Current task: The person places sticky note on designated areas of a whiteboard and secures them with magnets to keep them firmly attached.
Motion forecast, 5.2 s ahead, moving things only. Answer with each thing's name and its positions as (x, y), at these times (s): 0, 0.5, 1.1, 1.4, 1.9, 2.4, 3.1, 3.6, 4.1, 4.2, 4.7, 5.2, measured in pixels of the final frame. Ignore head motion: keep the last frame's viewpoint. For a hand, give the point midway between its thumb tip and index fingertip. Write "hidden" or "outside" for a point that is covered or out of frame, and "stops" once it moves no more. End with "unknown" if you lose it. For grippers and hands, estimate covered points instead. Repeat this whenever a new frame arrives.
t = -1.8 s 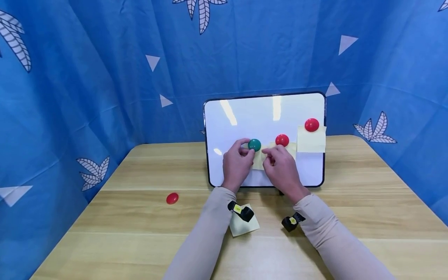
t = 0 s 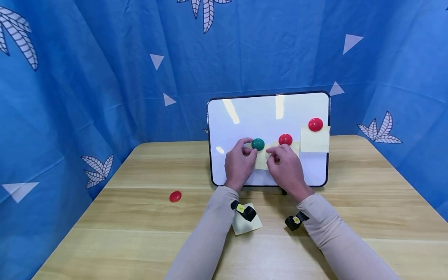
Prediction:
left hand: (252, 144) (249, 145) (250, 155) (246, 159) (245, 165) (244, 170) (242, 176) (241, 180) (237, 183) (236, 184) (230, 187) (223, 188)
right hand: (266, 155) (266, 156) (260, 159) (258, 162) (256, 168) (255, 177) (252, 193) (248, 202) (247, 208) (246, 209) (246, 210) (248, 213)

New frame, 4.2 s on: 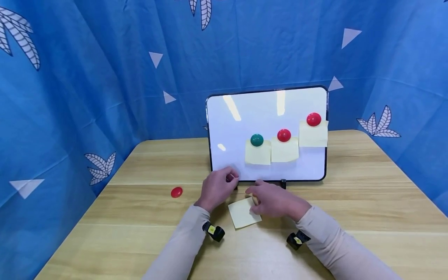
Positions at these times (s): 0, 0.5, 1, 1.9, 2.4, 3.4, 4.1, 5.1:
pale yellow sticky note: (245, 213) (245, 213) (245, 213) (247, 214) (247, 214) (248, 211) (249, 211) (252, 203)
left hand: (235, 179) (230, 182) (223, 183) (199, 177) (185, 177) (176, 187) (176, 191) (175, 192)
right hand: (246, 204) (246, 205) (248, 207) (251, 208) (250, 208) (251, 206) (253, 204) (250, 193)

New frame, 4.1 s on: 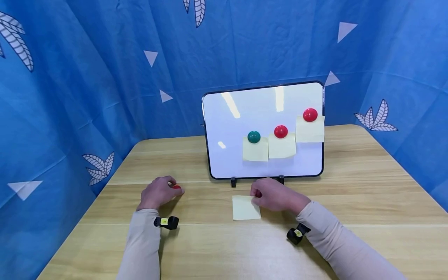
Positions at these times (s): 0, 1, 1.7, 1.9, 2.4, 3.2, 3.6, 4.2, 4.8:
red round magnet: (176, 187) (176, 188) (176, 187) (176, 187) (176, 187) (176, 185) (175, 180) (179, 177) (181, 172)
pale yellow sticky note: (246, 208) (249, 201) (248, 199) (248, 198) (248, 194) (248, 190) (247, 192) (248, 191) (246, 181)
left hand: (175, 190) (173, 191) (174, 189) (175, 189) (175, 189) (175, 187) (175, 182) (179, 176) (179, 169)
right hand: (251, 201) (248, 190) (248, 188) (248, 188) (246, 181) (250, 179) (249, 181) (248, 179) (249, 173)

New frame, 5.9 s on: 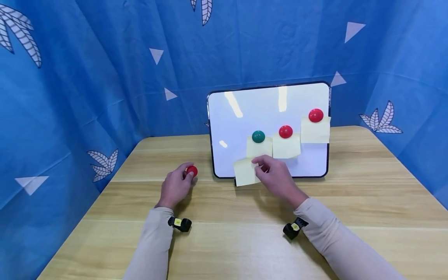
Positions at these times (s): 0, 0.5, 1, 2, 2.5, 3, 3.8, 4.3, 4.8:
red round magnet: (191, 171) (193, 171) (194, 169) (199, 167) (199, 163) (202, 160) (212, 151) (221, 146) (225, 140)
pale yellow sticky note: (247, 172) (244, 165) (238, 157) (235, 152) stops
left hand: (190, 168) (191, 168) (193, 166) (197, 164) (196, 160) (199, 156) (209, 147) (220, 141) (221, 136)
right hand: (252, 166) (248, 160) (243, 153) (240, 148) stops

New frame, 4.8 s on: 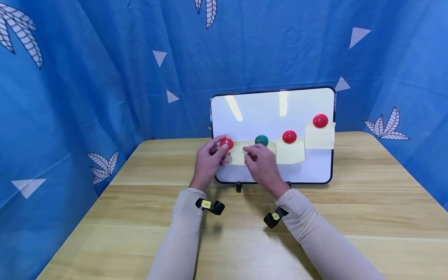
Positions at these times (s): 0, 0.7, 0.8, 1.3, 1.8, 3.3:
red round magnet: (227, 144) (228, 142) (228, 141) (232, 142) (235, 140) (235, 138)

